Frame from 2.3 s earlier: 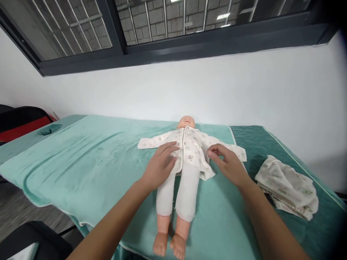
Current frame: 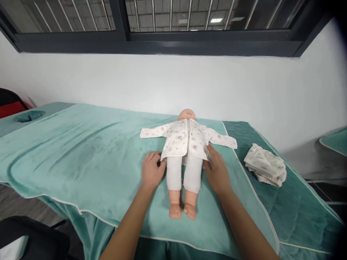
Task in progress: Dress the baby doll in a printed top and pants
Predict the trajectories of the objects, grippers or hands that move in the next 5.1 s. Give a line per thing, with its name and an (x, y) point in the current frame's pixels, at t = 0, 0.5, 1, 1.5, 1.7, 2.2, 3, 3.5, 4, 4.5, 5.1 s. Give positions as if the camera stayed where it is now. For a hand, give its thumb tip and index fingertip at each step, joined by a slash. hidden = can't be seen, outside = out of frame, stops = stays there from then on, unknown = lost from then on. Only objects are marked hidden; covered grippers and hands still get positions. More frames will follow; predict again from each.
left hand: (162, 160)/(162, 163) (162, 160)/(163, 162) (162, 159)/(163, 161) (162, 159)/(163, 161) (162, 159)/(161, 163) (162, 159)/(161, 163) (162, 159)/(163, 162) (162, 159)/(162, 162) (162, 158)/(161, 162) (162, 159)/(162, 161) (159, 158)/(164, 154)
right hand: (209, 162)/(206, 146) (212, 163)/(208, 147) (196, 150)/(191, 138) (192, 144)/(189, 136) (189, 127)/(187, 126) (183, 123)/(182, 126) (185, 126)/(182, 123) (185, 125)/(183, 121) (203, 159)/(204, 147) (208, 163)/(204, 155) (216, 155)/(215, 153)

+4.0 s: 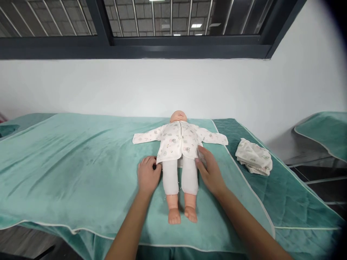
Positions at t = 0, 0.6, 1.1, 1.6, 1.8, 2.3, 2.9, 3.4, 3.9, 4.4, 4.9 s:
white printed baby top: (179, 140) (179, 140) (179, 140) (180, 141) (180, 139) (183, 134) stops
left hand: (157, 163)/(158, 167) (158, 164)/(158, 166) (155, 163)/(159, 159) (165, 138)/(169, 141) (166, 137)/(169, 137) (169, 133)/(171, 133) (146, 131)/(146, 130) (139, 130)/(140, 127) unknown
right hand: (198, 159)/(198, 147) (203, 162)/(198, 155) (210, 153)/(209, 152) unknown

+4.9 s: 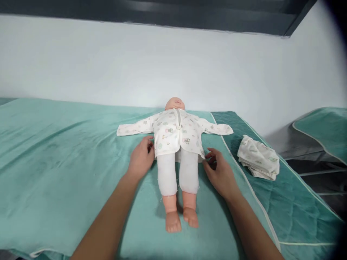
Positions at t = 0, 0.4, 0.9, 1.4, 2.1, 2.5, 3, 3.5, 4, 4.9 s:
white printed baby pants: (259, 157) (259, 157) (259, 157) (259, 157) (259, 157) (259, 157) (259, 157) (259, 157) (257, 171) hidden
left hand: (153, 146)/(154, 137) (156, 159)/(156, 146) (153, 157)/(154, 147) (164, 151)/(165, 146) (141, 140)/(142, 141) (138, 140)/(139, 145) (134, 141)/(136, 148) (131, 149)/(131, 166) (155, 182)/(153, 198) unknown
right hand: (204, 159)/(207, 148) (204, 160)/(204, 149) (207, 160)/(205, 149) (201, 161)/(196, 153) (194, 158)/(195, 149) (197, 146)/(195, 146) (218, 146)/(218, 145) (232, 161)/(234, 151) (263, 166)/(259, 163) unknown

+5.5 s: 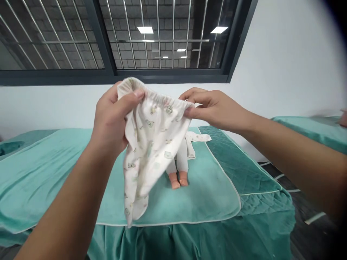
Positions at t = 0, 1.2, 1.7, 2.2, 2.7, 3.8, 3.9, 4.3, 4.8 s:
white printed baby pants: (152, 141) (175, 168) (177, 171) (180, 169) (178, 165) (181, 193) (180, 193) (180, 193) (182, 184)
left hand: (143, 92)/(144, 96) (176, 133)/(177, 140) (180, 142)/(181, 139) (179, 149)/(182, 145) (172, 145)/(178, 142) (187, 173)/(186, 175) (186, 173)/(186, 175) (187, 175)/(186, 178) (190, 171)/(190, 168)
right hand: (183, 115)/(186, 118) (176, 145)/(175, 148) (181, 156)/(175, 157) (187, 140)/(178, 144) (185, 138)/(176, 138) (189, 173)/(184, 172) unknown

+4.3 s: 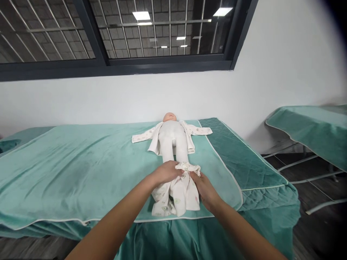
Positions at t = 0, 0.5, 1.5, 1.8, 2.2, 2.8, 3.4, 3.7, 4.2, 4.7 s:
white printed baby pants: (177, 190) (179, 182) (173, 163) (170, 166) (169, 166) (168, 167) (170, 167) (173, 164) (173, 162) (179, 172)
left hand: (185, 171)/(184, 174) (187, 168)/(188, 164) (174, 143)/(177, 141) (173, 147)/(172, 145) (174, 145)/(174, 147) (169, 146)/(169, 145) (168, 145)/(170, 145) (173, 148)/(173, 145) (170, 149)/(170, 147) (173, 165)/(175, 163)
right hand: (189, 170)/(185, 168) (194, 161)/(189, 161) (189, 145)/(188, 147) (184, 151)/(182, 143) (173, 148)/(178, 147) (172, 150)/(172, 150) (169, 157)/(167, 153) (172, 144)/(170, 142) (171, 151)/(170, 149) (176, 160)/(173, 158)

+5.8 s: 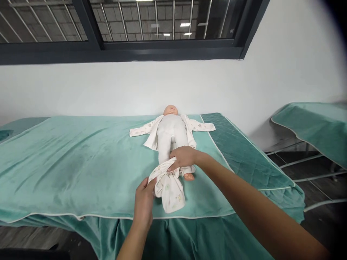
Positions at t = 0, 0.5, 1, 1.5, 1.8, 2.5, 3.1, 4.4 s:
white printed baby pants: (171, 183) (171, 179) (172, 169) (171, 161) stops
left hand: (158, 176)/(159, 174) (161, 168)/(164, 167) (162, 168)/(163, 161) (155, 149)/(157, 143) (154, 149)/(157, 143) (157, 148)/(157, 145) (154, 149)/(153, 148) (147, 147)/(148, 146)
right hand: (167, 173)/(174, 164) (165, 164)/(172, 162) (167, 154)/(170, 158) (167, 144)/(172, 151) (168, 144)/(172, 149) (169, 140)/(172, 147) (166, 153)/(168, 152) (170, 148)/(173, 147)

